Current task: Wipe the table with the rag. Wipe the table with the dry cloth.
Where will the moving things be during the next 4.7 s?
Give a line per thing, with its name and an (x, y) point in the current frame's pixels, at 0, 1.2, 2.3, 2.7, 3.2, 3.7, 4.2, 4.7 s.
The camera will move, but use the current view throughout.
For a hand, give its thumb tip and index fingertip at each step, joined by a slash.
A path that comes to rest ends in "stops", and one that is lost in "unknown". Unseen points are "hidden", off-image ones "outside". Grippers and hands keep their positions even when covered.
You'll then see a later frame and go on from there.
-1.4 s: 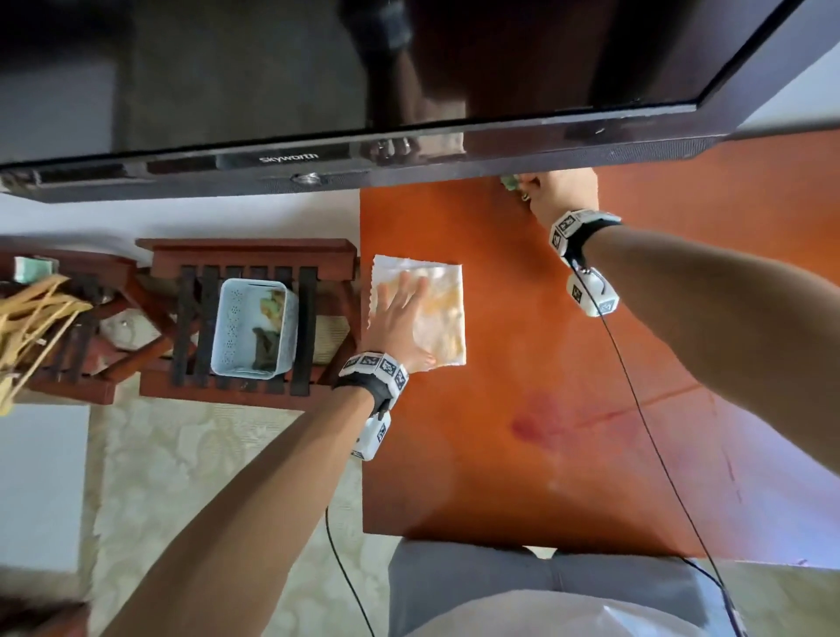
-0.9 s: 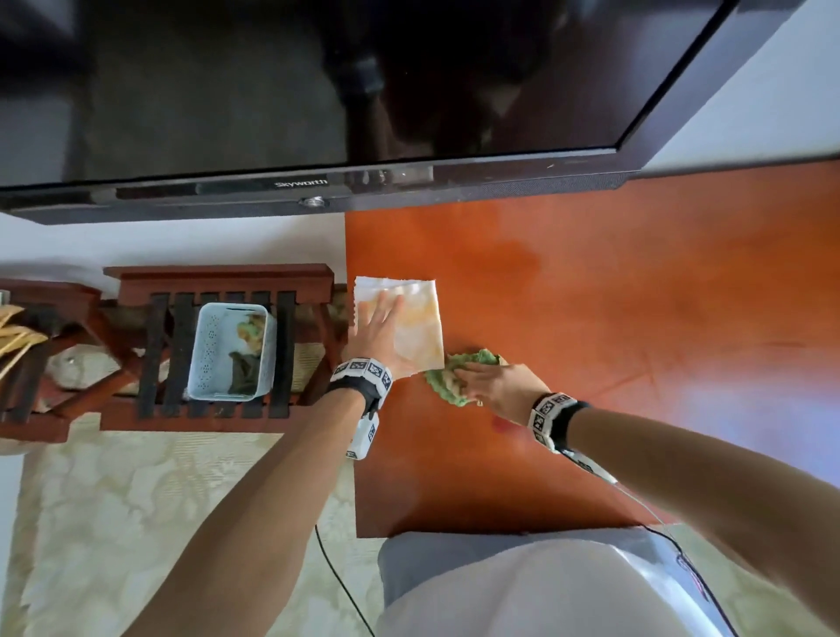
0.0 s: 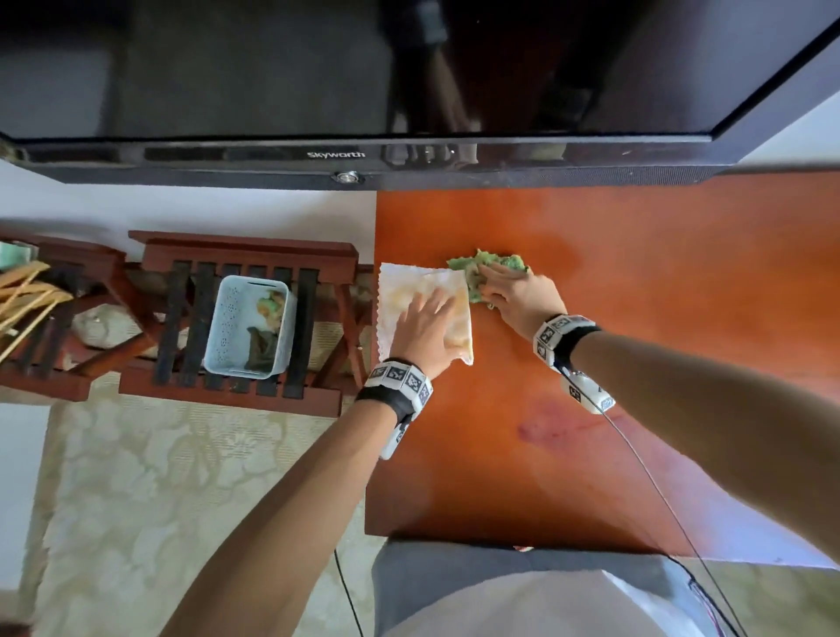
green and tan rag: (486, 272) (392, 215) (535, 278) (552, 325) (487, 429) (425, 428) (425, 391) (436, 365)
white cloth with yellow stains: (424, 310) (321, 306) (444, 269) (440, 276) stops
left hand: (463, 349)/(453, 298) (298, 302)/(306, 300) (464, 298)/(453, 278) (453, 342)/(445, 306) (486, 458)/(434, 393) (441, 439)/(425, 409) (403, 381)/(395, 368) (423, 374)/(408, 347)
right hand: (490, 290)/(486, 296) (402, 233)/(389, 234) (531, 301)/(527, 302) (543, 347)/(528, 324) (469, 424)/(473, 402) (415, 426)/(421, 379) (441, 396)/(450, 370) (474, 402)/(451, 370)

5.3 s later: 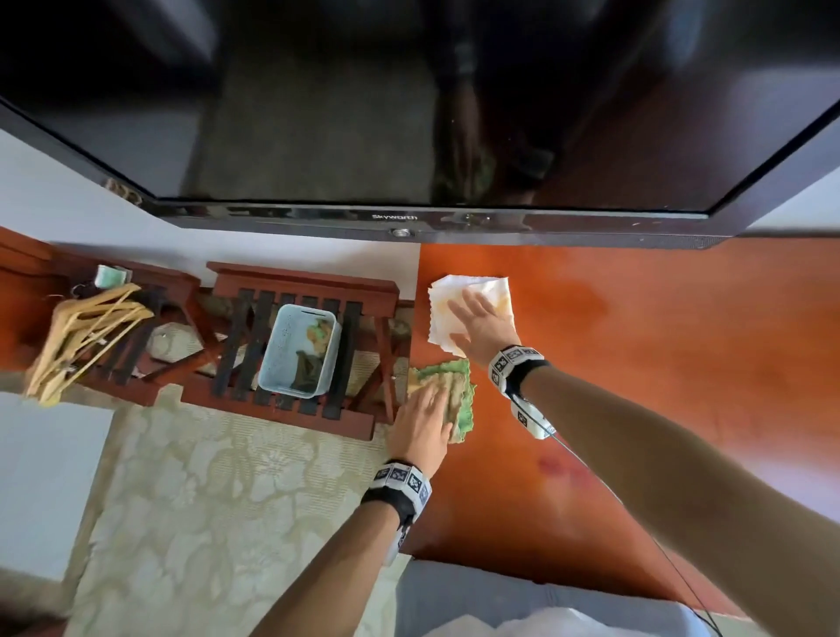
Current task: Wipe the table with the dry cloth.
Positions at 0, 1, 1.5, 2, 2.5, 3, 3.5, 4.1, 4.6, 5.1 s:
green and tan rag: (442, 398) (432, 414) (425, 401) (420, 375) (445, 277) stops
white cloth with yellow stains: (471, 313) (450, 300) (458, 324) (476, 280) (525, 398) (534, 276) (530, 273) (447, 343) (438, 352) (439, 414)
left hand: (451, 423)/(446, 381) (447, 443)/(443, 398) (441, 425)/(436, 383) (433, 400)/(426, 358) (455, 301)/(454, 262) (422, 391)/(400, 355) (406, 418)/(400, 396) (389, 441)/(400, 430) (390, 467)/(396, 482) (392, 480)/(394, 481)
right hand: (456, 334)/(452, 302) (430, 320)/(427, 284) (449, 350)/(436, 315) (464, 292)/(458, 263) (522, 430)/(508, 388) (512, 277)/(514, 251) (507, 279)/(512, 247) (431, 361)/(419, 324) (417, 374)/(407, 339) (426, 445)/(416, 403)

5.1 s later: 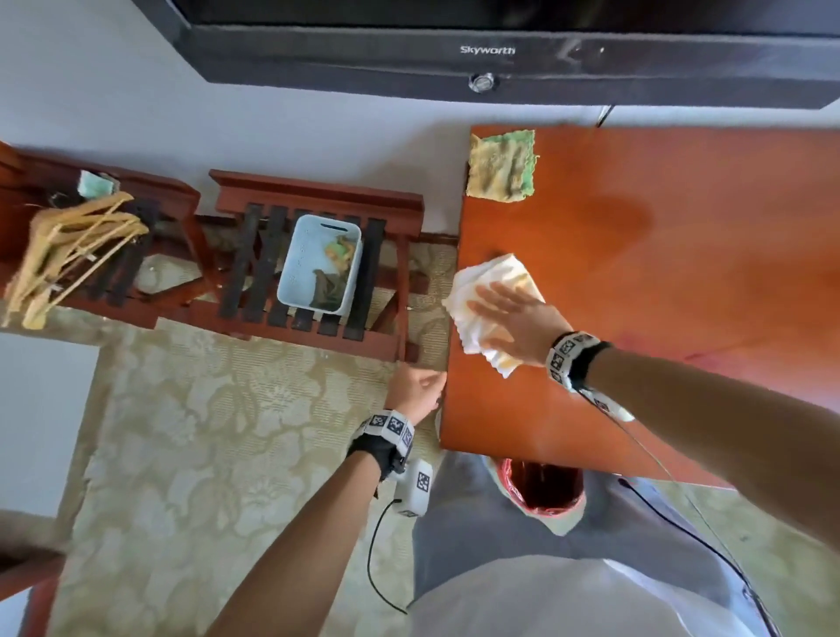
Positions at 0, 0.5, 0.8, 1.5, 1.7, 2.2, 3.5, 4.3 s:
white cloth with yellow stains: (495, 311) (480, 414) (485, 388) (479, 413) (515, 334) (527, 374) (560, 384) (598, 162)
left hand: (445, 378)/(445, 381) (438, 415)/(437, 438) (446, 428)/(446, 424) (434, 432)/(426, 417) (472, 430)/(452, 380) (471, 448)/(453, 360) (501, 351)/(500, 270) (505, 385)/(510, 285)
right hand: (482, 341)/(471, 299) (473, 461)/(453, 419) (479, 419)/(464, 381) (478, 445)/(455, 416) (504, 348)/(492, 317) (518, 395)/(503, 362) (552, 408)/(538, 374) (581, 172)/(575, 139)

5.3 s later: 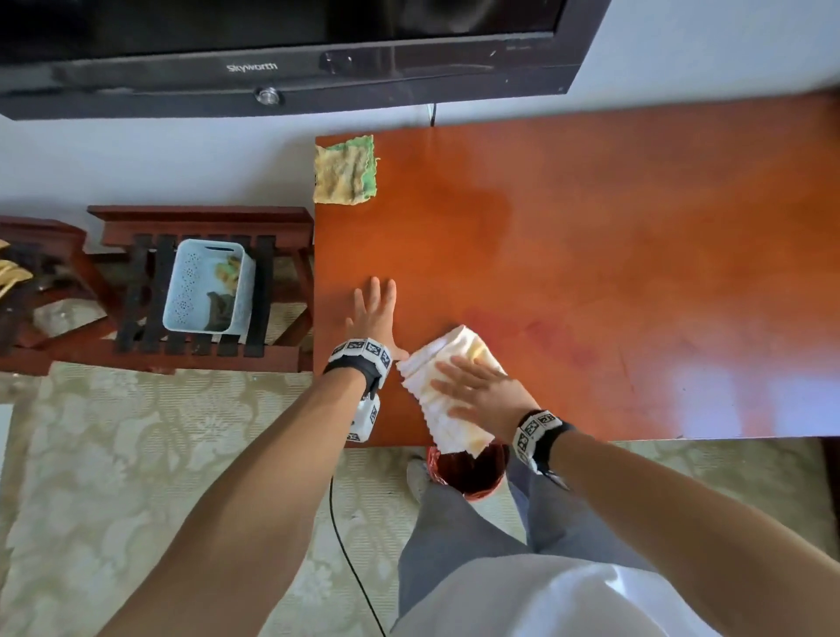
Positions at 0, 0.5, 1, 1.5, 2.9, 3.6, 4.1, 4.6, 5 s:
white cloth with yellow stains: (454, 387) (470, 173) (490, 186) (485, 404) (495, 328) (518, 263) (534, 138) (535, 310) (561, 409)
left hand: (408, 359)/(389, 284) (404, 359)/(391, 284) (404, 361)/(390, 283) (435, 352)/(414, 273) (447, 345)/(431, 262) (472, 357)/(463, 267) (470, 359)/(462, 266) (474, 356)/(466, 263) (509, 401)/(491, 304)
right hand: (450, 410)/(434, 379) (456, 181)/(449, 158) (477, 200)/(469, 175) (489, 434)/(467, 409) (510, 343)/(482, 324) (525, 274)/(503, 257) (534, 143)/(522, 125) (560, 338)/(528, 313) (589, 438)/(553, 425)

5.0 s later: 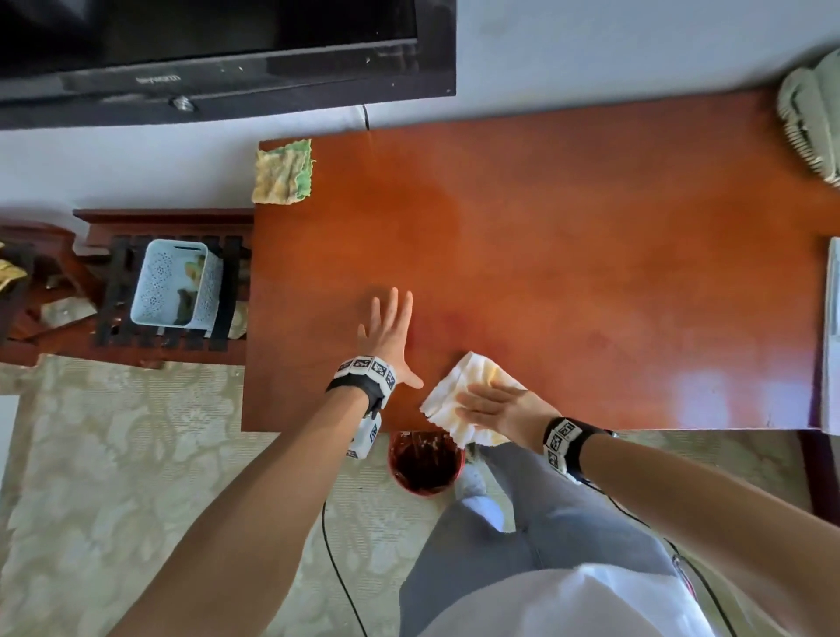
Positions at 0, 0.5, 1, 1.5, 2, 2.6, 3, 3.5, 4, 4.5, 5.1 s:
white cloth with yellow stains: (474, 398) (484, 239) (490, 150) (489, 349) (497, 142) (518, 237) (527, 411) (502, 274) (501, 185) (534, 357) (531, 390)
left hand: (421, 389)/(407, 296) (440, 346)/(418, 255) (440, 346)/(421, 253) (444, 344)/(422, 252) (440, 346)/(422, 253) (441, 345)/(422, 252) (452, 371)/(453, 281) (451, 378)/(454, 284) (450, 379)/(452, 282) (453, 377)/(455, 281) (481, 315)/(475, 248)
right hand: (498, 427)/(465, 414) (489, 247)/(471, 232) (481, 161)/(474, 140) (493, 368)/(468, 345) (485, 152)/(483, 121) (514, 252)/(505, 228) (534, 435)/(506, 413) (502, 293)/(484, 272) (494, 203)/(486, 180) (543, 378)/(519, 354) (545, 427)/(517, 391)

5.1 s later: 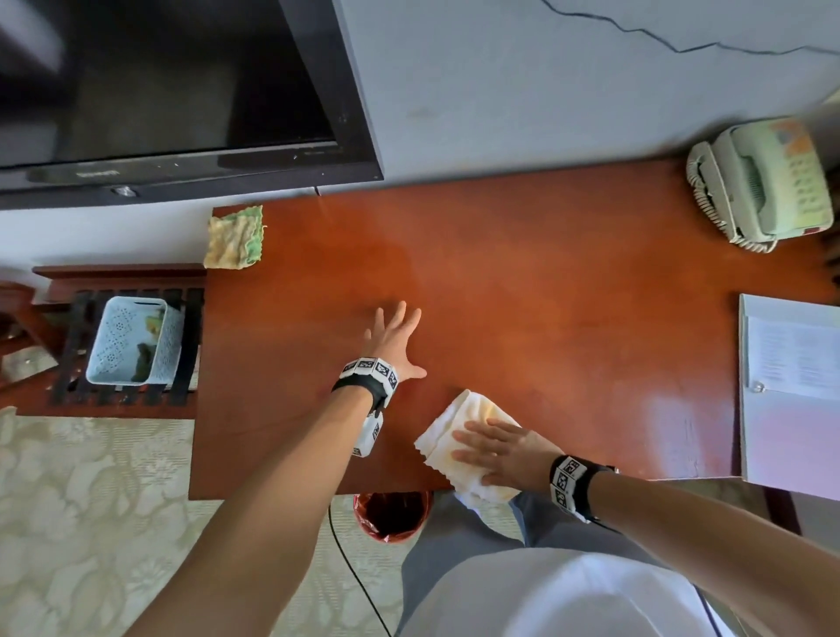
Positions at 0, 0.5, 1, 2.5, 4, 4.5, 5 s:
white cloth with yellow stains: (471, 448) (473, 264) (456, 215) (526, 347) (486, 401) (483, 288) (470, 187)
left hand: (423, 376)/(417, 311) (426, 364)/(417, 284) (424, 364)/(415, 283) (442, 451)/(438, 362) (445, 446)/(436, 362) (441, 393)/(421, 311) (438, 392)/(419, 309)
right hand: (485, 486)/(458, 450) (467, 280)/(459, 257) (451, 231)/(441, 211) (516, 361)/(509, 333) (483, 432)/(470, 397) (476, 303)/(468, 280) (470, 200)/(459, 180)

